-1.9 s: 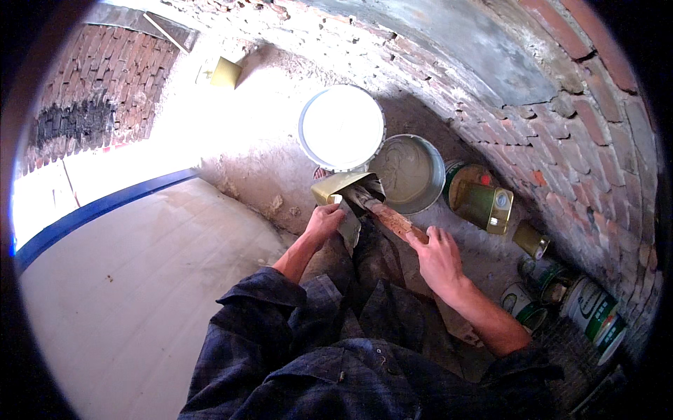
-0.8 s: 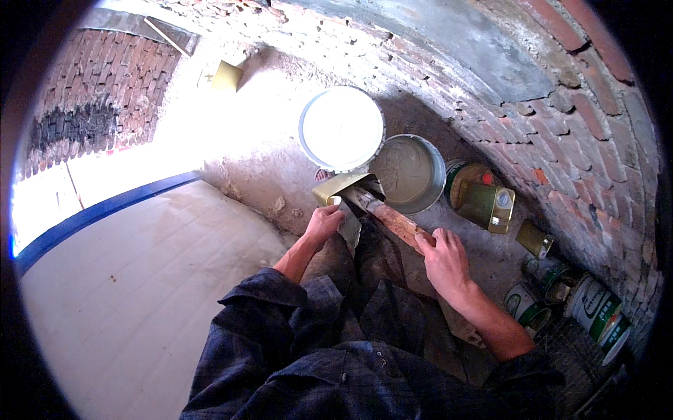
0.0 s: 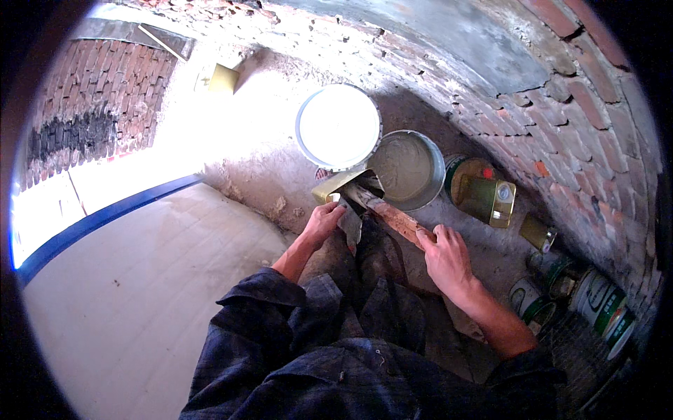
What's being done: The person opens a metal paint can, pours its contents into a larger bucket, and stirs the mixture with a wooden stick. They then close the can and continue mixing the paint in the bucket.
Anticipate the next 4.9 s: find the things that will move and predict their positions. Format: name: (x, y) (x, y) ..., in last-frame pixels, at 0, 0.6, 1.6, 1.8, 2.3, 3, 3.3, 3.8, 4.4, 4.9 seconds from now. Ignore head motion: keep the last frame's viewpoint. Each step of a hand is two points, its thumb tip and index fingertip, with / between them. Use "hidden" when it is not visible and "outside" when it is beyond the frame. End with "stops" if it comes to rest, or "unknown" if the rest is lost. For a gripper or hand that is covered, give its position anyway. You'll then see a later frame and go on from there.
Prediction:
wooden stirring stick: (395, 218) (408, 218) (418, 198) (412, 195) (412, 186) (434, 232) (405, 227) (385, 211) (378, 209) (377, 211)
right hand: (432, 247)/(425, 231) (451, 255)/(441, 237) (420, 215)/(422, 217) (415, 205)/(425, 205) (418, 199)/(425, 208) (459, 279)/(470, 275) (442, 276)/(454, 268) (418, 250)/(417, 236) (396, 235)/(394, 222) (391, 240)/(389, 221)

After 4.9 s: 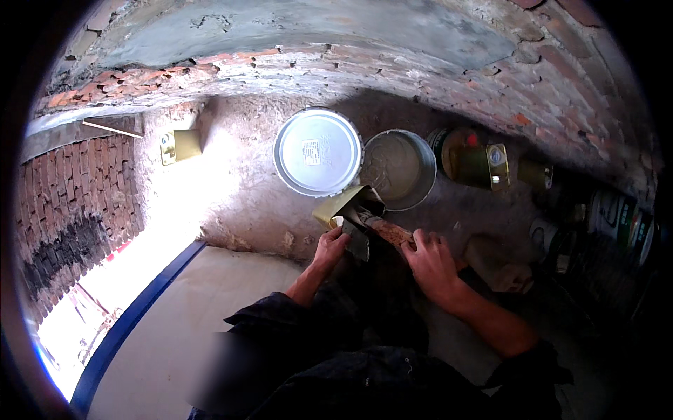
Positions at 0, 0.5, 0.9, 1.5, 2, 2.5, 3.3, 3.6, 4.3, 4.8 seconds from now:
wooden stirring stick: (390, 231) (395, 232) (397, 234) (412, 230) (423, 191) (399, 179) (440, 238) (418, 248) (388, 228) (388, 231)
right hand: (412, 253)/(404, 236) (420, 259)/(411, 243) (426, 261)/(421, 246) (457, 266)/(450, 248) (431, 204)/(436, 206) (407, 187)/(412, 189) (472, 278)/(478, 264) (465, 285)/(467, 269) (436, 271)/(425, 253) (434, 275)/(423, 257)

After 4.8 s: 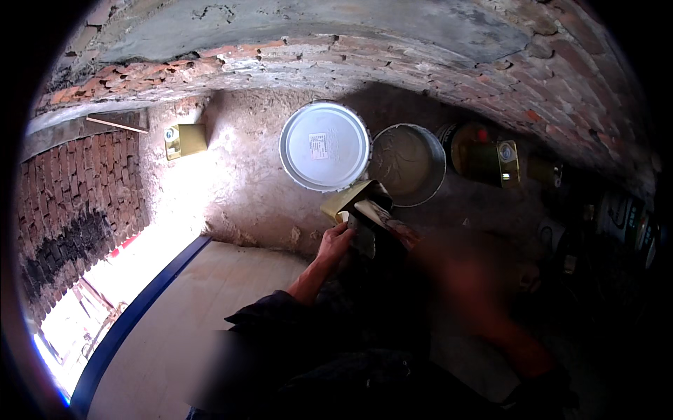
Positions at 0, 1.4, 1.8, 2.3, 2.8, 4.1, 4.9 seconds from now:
wooden stirring stick: (397, 228) (403, 235) (408, 236) (431, 212) (420, 182) (452, 232) (414, 223)
left hand: (353, 231)/(358, 227) (352, 234)/(358, 227) (351, 234)/(357, 226) (341, 233)/(348, 226) (337, 238)/(343, 229) (349, 229)/(353, 223) (353, 232)/(357, 225)
right hand: (444, 274)/(434, 255) (464, 289)/(451, 266) (463, 285)/(451, 260) (467, 255)/(465, 240) (421, 186)/(426, 191) (501, 263)/(500, 250) (467, 242)/(448, 227)

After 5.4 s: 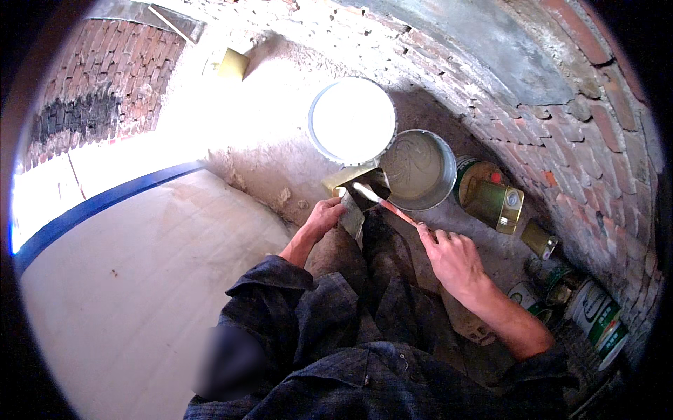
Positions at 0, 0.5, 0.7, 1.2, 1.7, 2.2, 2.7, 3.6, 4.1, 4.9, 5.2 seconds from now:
cut-open gold rectangular tin: (354, 185) (356, 186) (356, 186) (356, 185) (356, 189) (355, 190) (359, 189) (354, 187) (357, 188) (343, 202) (292, 205)
wooden stirring stick: (397, 212) (399, 214) (400, 214) (400, 215) (445, 222) (416, 191) (428, 195) (418, 231) (380, 194) (339, 229) (290, 231)
left hand: (345, 207)/(351, 202) (346, 207)/(352, 204) (345, 207)/(351, 203) (346, 207)/(352, 203) (349, 206)/(353, 204) (348, 211)/(353, 205) (347, 210)/(352, 204) (348, 204)/(353, 201) (348, 206)/(354, 205) (308, 232)/(317, 223) (248, 238)/(257, 226)
right hand: (437, 248)/(425, 225) (437, 249)/(424, 229) (437, 251)/(425, 231) (438, 252)/(427, 231) (477, 252)/(472, 237) (423, 199)/(426, 201) (442, 222)/(442, 215) (461, 271)/(458, 254) (399, 214)/(399, 202) (360, 229)/(355, 225) (419, 244)/(411, 244)

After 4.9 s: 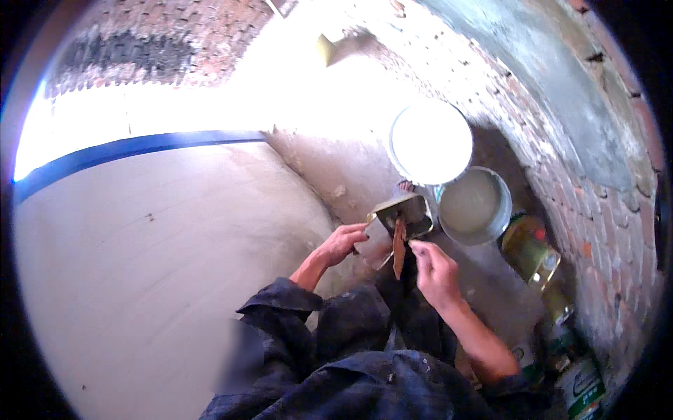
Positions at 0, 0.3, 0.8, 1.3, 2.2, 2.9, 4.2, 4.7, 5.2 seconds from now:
cut-open gold rectangular tin: (401, 216) (351, 203) (326, 115) (345, 93) stops
wooden stirring stick: (400, 244) (346, 230) (330, 114) (345, 94) stops
white round bucket lid: (430, 142) (430, 142) (430, 142) (430, 142) (428, 147) (476, 215) (476, 205) (468, 210) (468, 210)
green and white drum with gold top and red cap: hidden hidden (422, 109) (422, 109) (422, 109) (422, 109) (422, 109) (434, 135) (433, 135)
left hand: (365, 236)/(375, 230) (305, 225)/(316, 216) (306, 140)/(313, 135) (331, 114)/(332, 113) (386, 144)/(386, 140) (445, 212)/(444, 194) (428, 211)/(436, 202) (345, 202)/(337, 187) (339, 178)/(333, 174)
right hand: (423, 251)/(418, 245) (464, 277)/(456, 276) (425, 289)/(421, 290) (445, 205)/(451, 207) (471, 170)/(477, 170) (496, 251)/(501, 249) (468, 206)/(473, 197) (422, 145)/(429, 144) (455, 142)/(449, 149)

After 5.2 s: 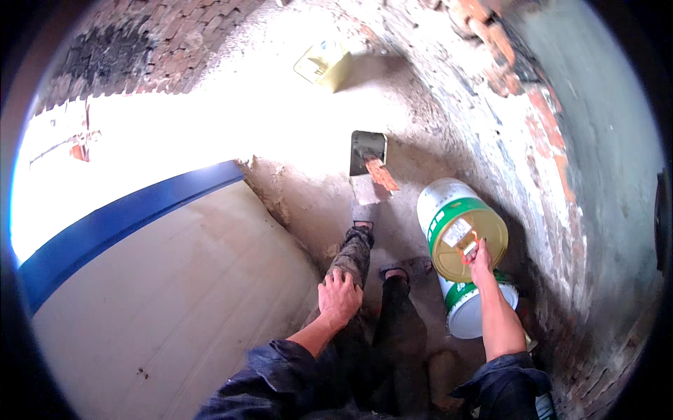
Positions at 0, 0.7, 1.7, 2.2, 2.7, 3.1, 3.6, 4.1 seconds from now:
green and white drum with gold top and red cap: (461, 230) (447, 222) stops
right hand: (480, 239)/(471, 244) (448, 247)/(451, 245) (451, 208)/(442, 219) (450, 208)/(446, 214) (452, 211)/(442, 222) stops

